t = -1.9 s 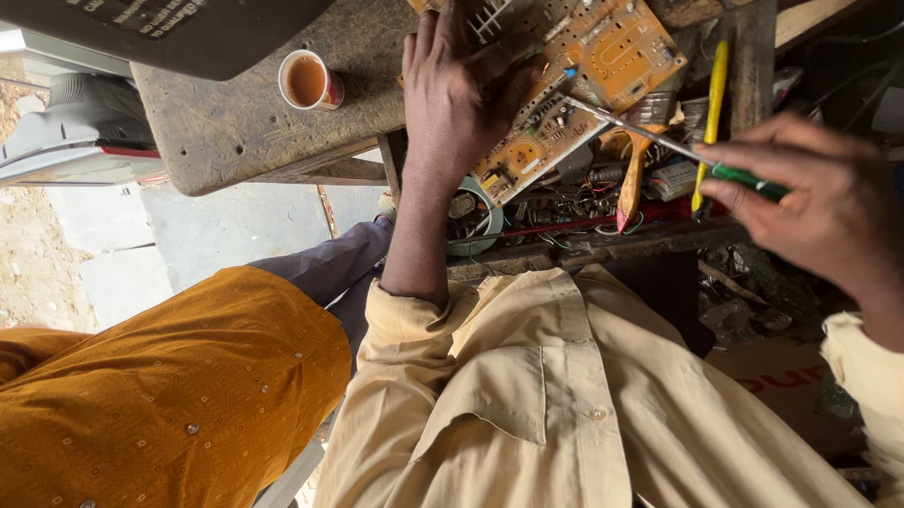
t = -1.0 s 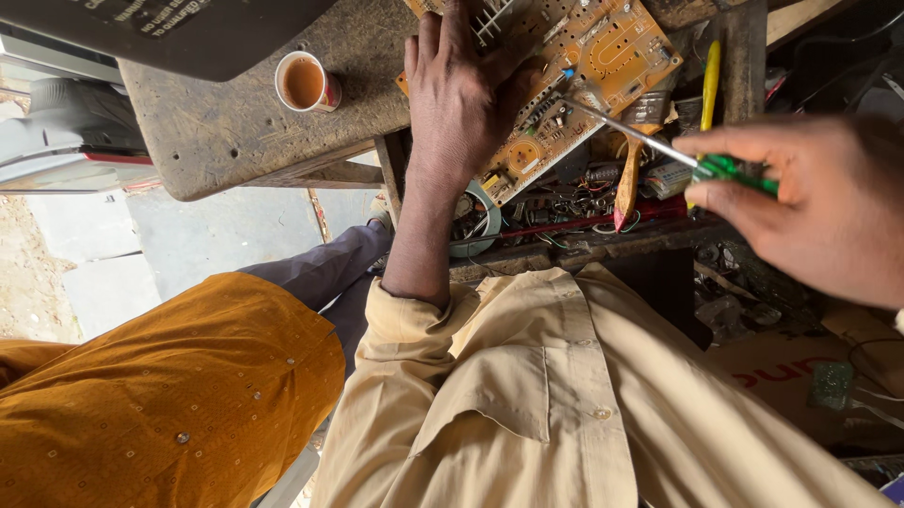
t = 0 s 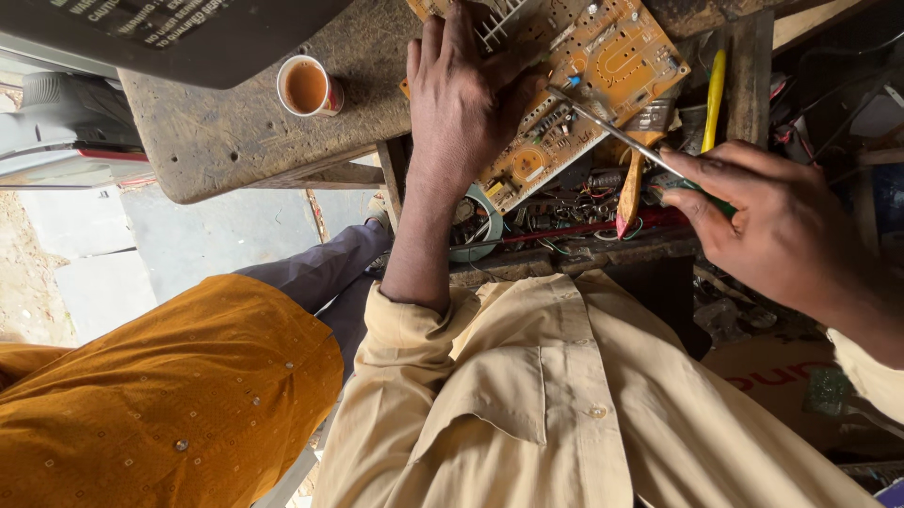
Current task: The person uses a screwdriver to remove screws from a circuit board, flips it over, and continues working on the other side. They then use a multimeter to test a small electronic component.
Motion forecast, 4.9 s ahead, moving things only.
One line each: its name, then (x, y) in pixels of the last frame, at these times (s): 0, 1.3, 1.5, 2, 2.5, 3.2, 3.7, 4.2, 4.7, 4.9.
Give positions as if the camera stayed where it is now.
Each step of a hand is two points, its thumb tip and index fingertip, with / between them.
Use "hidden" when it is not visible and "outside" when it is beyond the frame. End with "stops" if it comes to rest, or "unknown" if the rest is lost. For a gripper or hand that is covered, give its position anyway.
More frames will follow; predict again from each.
green-handled screwdriver: (654, 158) (621, 202) (628, 195) (618, 207) (615, 214) (624, 208) (632, 193) (633, 192) (640, 179) (630, 195)
left hand: (542, 76)/(532, 46) (536, 70)/(526, 37) (535, 73)/(527, 40) (582, 105)/(532, 35) (562, 90)/(535, 24) (560, 98)/(536, 31) (535, 94)/(530, 55) (525, 109)/(522, 73) (521, 104)/(540, 89) (523, 103)/(540, 89)
right hand: (672, 205)/(670, 163) (636, 252)/(637, 214) (652, 242)/(649, 207) (634, 257)/(638, 218) (625, 259)/(629, 216) (639, 252)/(640, 216) (653, 238)/(651, 195) (653, 242)/(652, 202) (660, 219)/(656, 182) (647, 238)/(648, 200)

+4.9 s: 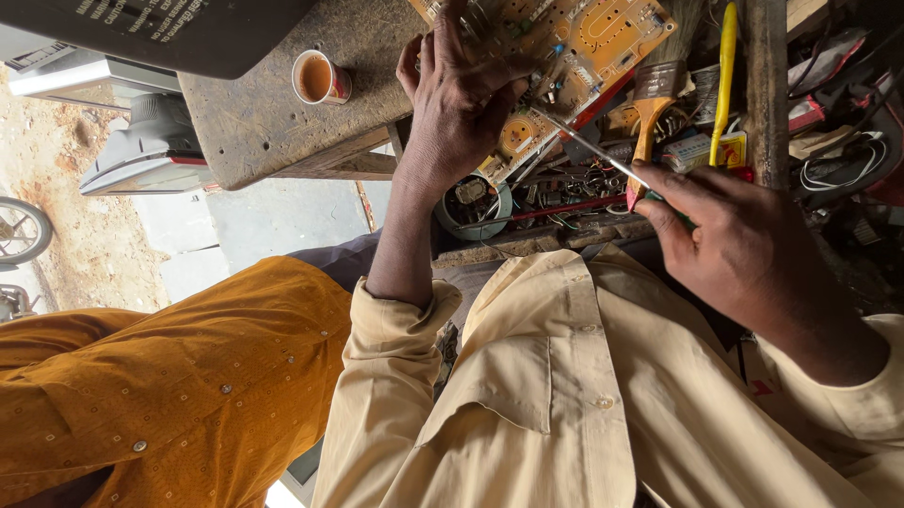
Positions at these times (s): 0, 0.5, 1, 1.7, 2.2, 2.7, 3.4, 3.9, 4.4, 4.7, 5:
orange and green circuit board: (545, 31) (544, 35) (542, 36) (541, 48) (468, 132) stops
green-handled screwdriver: (626, 169) (609, 184) (612, 183) (590, 156) (689, 164) (719, 167) (687, 215) (578, 167) (586, 157) stops
black microchip with metal pins: hidden hidden hidden hidden hidden hidden (457, 111) (562, 188) (591, 205) stops
left hand: (518, 85)/(534, 69) (529, 85)/(526, 72) (529, 83)/(528, 76) (470, 42)/outside (322, 108)/(358, 36) (459, 89)/(430, 64) (450, 126)/(456, 120) (535, 208)/(544, 179) (550, 222)/(565, 195) (556, 223)/(567, 195) (556, 215)/(562, 190)
right hand: (644, 214)/(644, 174) (620, 231)/(619, 186) (620, 231)/(615, 190) (603, 208)/(599, 164) (703, 240)/(709, 198) (720, 240)/(739, 214) (710, 262)/(716, 241) (617, 217)/(617, 180) (617, 202)/(612, 176) (618, 205)/(616, 180) (615, 212)/(614, 188)

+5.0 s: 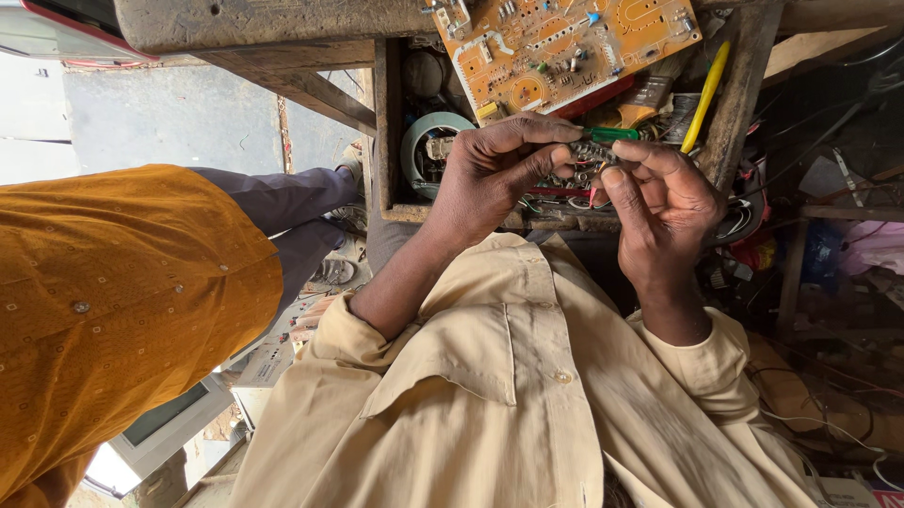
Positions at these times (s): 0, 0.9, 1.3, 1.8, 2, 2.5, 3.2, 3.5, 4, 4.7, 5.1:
orange and green circuit board: (562, 18) (562, 18) (562, 18) (562, 18) (562, 18) (562, 18) outside outside (517, 8) (504, 11) (506, 7)
black microchip with metal pins: (590, 155) (592, 157) (541, 190) hidden hidden hidden hidden hidden hidden hidden hidden
left hand: (562, 158)/(575, 135) (568, 173)/(577, 147) (517, 206)/(527, 183) (234, 107)/(238, 92) outside (298, 117)/(309, 118) (476, 83)/(482, 80) (479, 84)/(482, 81) (485, 98)/(470, 76) stops
right hand: (612, 172)/(620, 148) (606, 178)/(621, 162) (595, 173)/(618, 130) (579, 171)/(581, 160) (587, 184)/(588, 171) (622, 185)/(624, 177) (591, 188)/(593, 178) (596, 182)/(601, 170) (591, 30)/outside (586, 22)/(583, 22) (595, 18)/(579, 21)

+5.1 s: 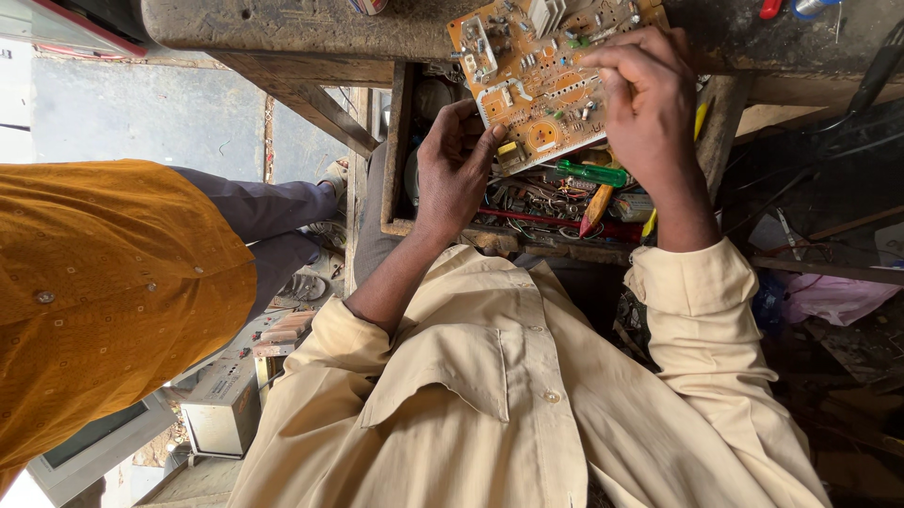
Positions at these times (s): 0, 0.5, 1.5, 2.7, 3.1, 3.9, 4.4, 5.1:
orange and green circuit board: (562, 49) (580, 52) (597, 58) (593, 144) (562, 162) (520, 167) (527, 162) (527, 163)
left hand: (499, 128)/(489, 105) (546, 81)/(569, 51) (567, 74)/(591, 64) (529, 129)/(547, 116) (498, 153)/(518, 147) (480, 161)/(505, 158) (473, 153)/(502, 150) (491, 160)/(516, 154)
right hand: (608, 70)/(595, 71) (638, 186)/(644, 176) (643, 229)/(659, 213) (695, 177)/(741, 139) (652, 189)/(677, 161) (833, 119)/(868, 112) unknown

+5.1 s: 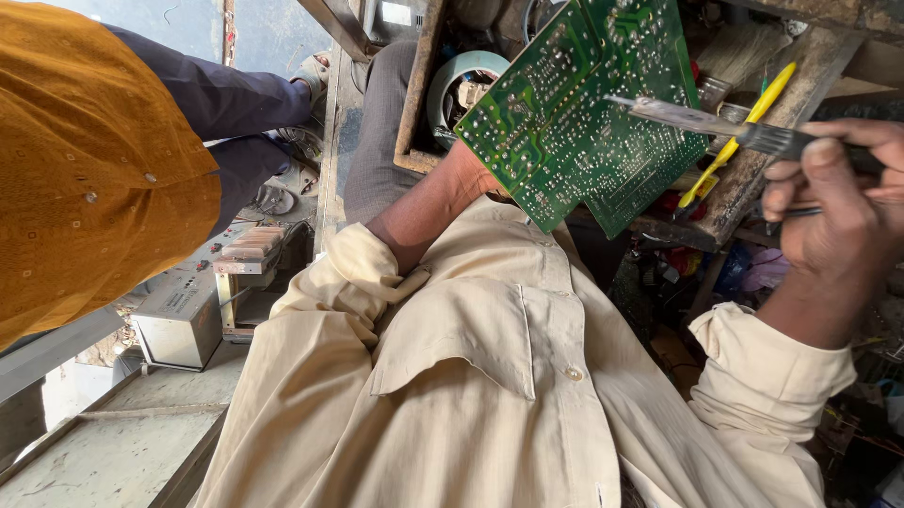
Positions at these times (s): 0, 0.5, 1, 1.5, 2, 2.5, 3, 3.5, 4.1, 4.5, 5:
black-handled soldering iron: (749, 134) (730, 121) (733, 116) (729, 115) (718, 118) (712, 119) (710, 127) (812, 134) hidden hidden hidden
left hand: (529, 98)/(561, 96) (541, 102)/(579, 93) (552, 120)/(580, 99) (514, 72)/(572, 84) (529, 95)/(571, 104) (524, 88)/(566, 97) (518, 87)/(554, 90) (514, 74)/(540, 66) (480, 53)/(475, 30) (455, 30)/(453, 10) (587, 123)/(610, 81)
right hand: (820, 141)/(820, 145) (793, 133)/(800, 129) (791, 128)/(804, 123) (781, 123)/(790, 113) (763, 122)/(773, 118) (761, 124)/(768, 120) (749, 128)/(765, 127) (874, 175)/(879, 166) outside unknown

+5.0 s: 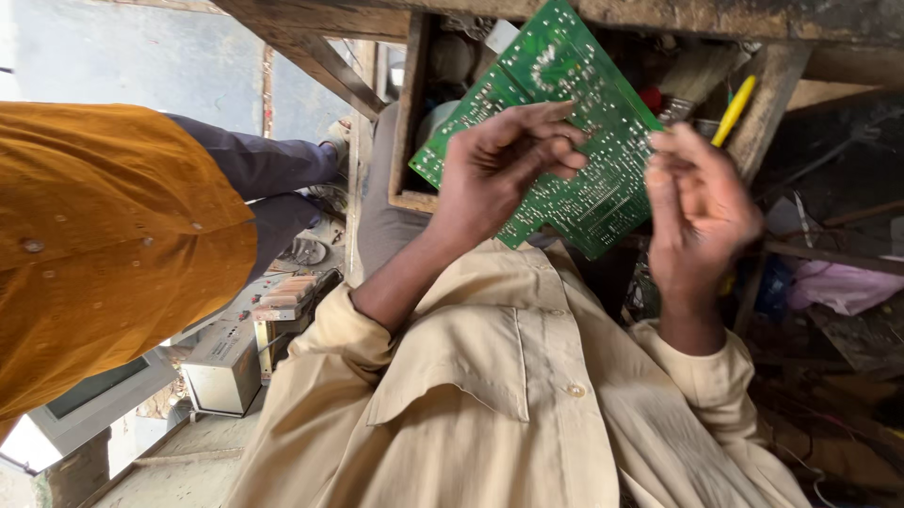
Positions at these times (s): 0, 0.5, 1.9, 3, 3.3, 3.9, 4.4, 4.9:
orange and green circuit board: (551, 130) (551, 130) (658, 177) (685, 150) (678, 152) (670, 194) (616, 151) (598, 133)
left hand: (552, 144)/(566, 105) (595, 178)/(596, 97) (527, 212)/(527, 193) (534, 206)/(540, 198) (540, 192)/(565, 166) (535, 226)/(569, 198) (546, 156)/(566, 144) (550, 133)/(571, 112)
right hand: (658, 164)/(682, 127) (612, 173)/(614, 150) (762, 142)/(810, 144) (808, 159)/(850, 157) (808, 156)/(836, 155) (806, 155)/(814, 157) (703, 146)/(725, 123) (694, 147)/(729, 112)

